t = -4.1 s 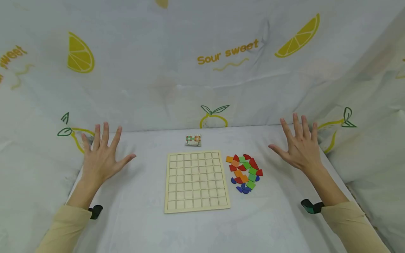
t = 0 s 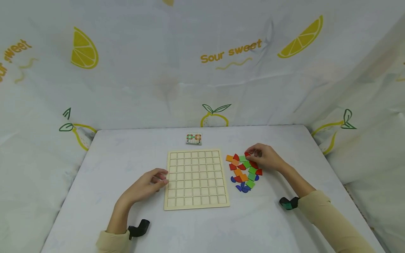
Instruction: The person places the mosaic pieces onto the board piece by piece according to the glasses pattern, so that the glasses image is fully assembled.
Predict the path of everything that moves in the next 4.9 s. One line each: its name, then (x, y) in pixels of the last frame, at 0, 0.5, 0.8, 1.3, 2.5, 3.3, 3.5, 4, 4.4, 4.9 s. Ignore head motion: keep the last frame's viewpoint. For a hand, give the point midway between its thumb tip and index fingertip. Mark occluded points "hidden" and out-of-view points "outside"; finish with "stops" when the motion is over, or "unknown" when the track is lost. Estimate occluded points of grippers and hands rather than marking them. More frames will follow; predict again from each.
red quarter-circle tile: (247, 154) (248, 153) (244, 153) (231, 153) (215, 160) stops
orange square tile: (229, 158) (229, 158) (229, 158) (229, 158) (229, 158) (229, 158) (228, 158) (229, 158) (229, 157) (218, 157)
right hand: (252, 157) (252, 156) (249, 155) (235, 157) (220, 161) (232, 157) (233, 159) (233, 160) (232, 159) (223, 159)

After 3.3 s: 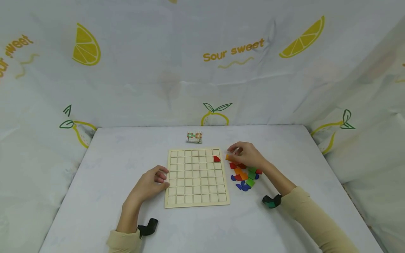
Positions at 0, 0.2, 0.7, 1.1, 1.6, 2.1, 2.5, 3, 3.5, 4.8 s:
orange square tile: (228, 157) (229, 157) (229, 157) (229, 156) (219, 156) (210, 159) stops
right hand: (233, 155) (234, 157) (233, 159) (233, 158) (223, 158) (214, 160) (214, 160) (214, 159) (221, 156) (235, 169)

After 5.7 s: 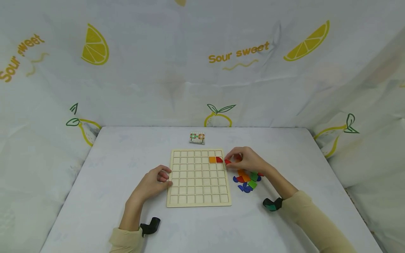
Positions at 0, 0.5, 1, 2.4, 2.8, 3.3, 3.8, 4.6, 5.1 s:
red quarter-circle tile: (228, 162) (216, 159) (207, 159) stops
right hand: (231, 165) (219, 163) (210, 161) (213, 160) (219, 158) (233, 161) (242, 163) (245, 164) (240, 162)

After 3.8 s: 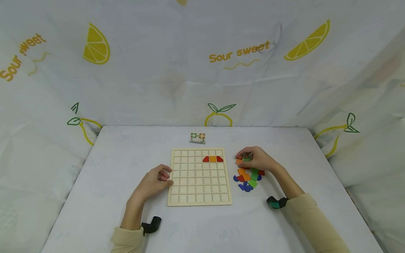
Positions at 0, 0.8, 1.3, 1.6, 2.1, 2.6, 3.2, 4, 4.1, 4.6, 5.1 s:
light orange square tile: (239, 162) (240, 162) (235, 161) (226, 162) (212, 165) (207, 166) stops
right hand: (242, 162) (245, 163) (241, 162) (231, 163) (216, 166) (211, 167) (211, 166) (233, 155) (236, 154) (240, 156) (242, 156)

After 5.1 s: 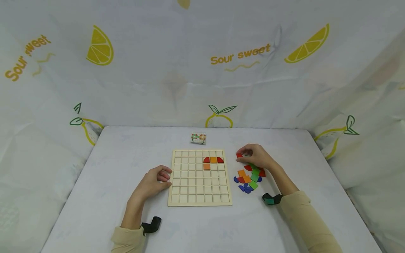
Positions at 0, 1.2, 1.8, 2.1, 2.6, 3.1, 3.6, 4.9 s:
red quarter-circle tile: (239, 155) (220, 161) (209, 168) (208, 171) stops
right hand: (242, 157) (221, 163) (215, 168) (212, 170) (210, 174) (212, 176) (224, 172) (252, 179)

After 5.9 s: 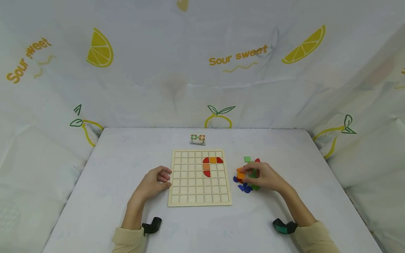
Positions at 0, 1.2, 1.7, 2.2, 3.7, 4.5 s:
orange square tile: (241, 175) (213, 173) stops
red quarter-circle tile: (247, 167) (247, 167) (247, 167) hidden (248, 168) (238, 167)
right hand: (247, 178) (219, 175) (219, 175) (225, 170) (252, 170) (243, 168)

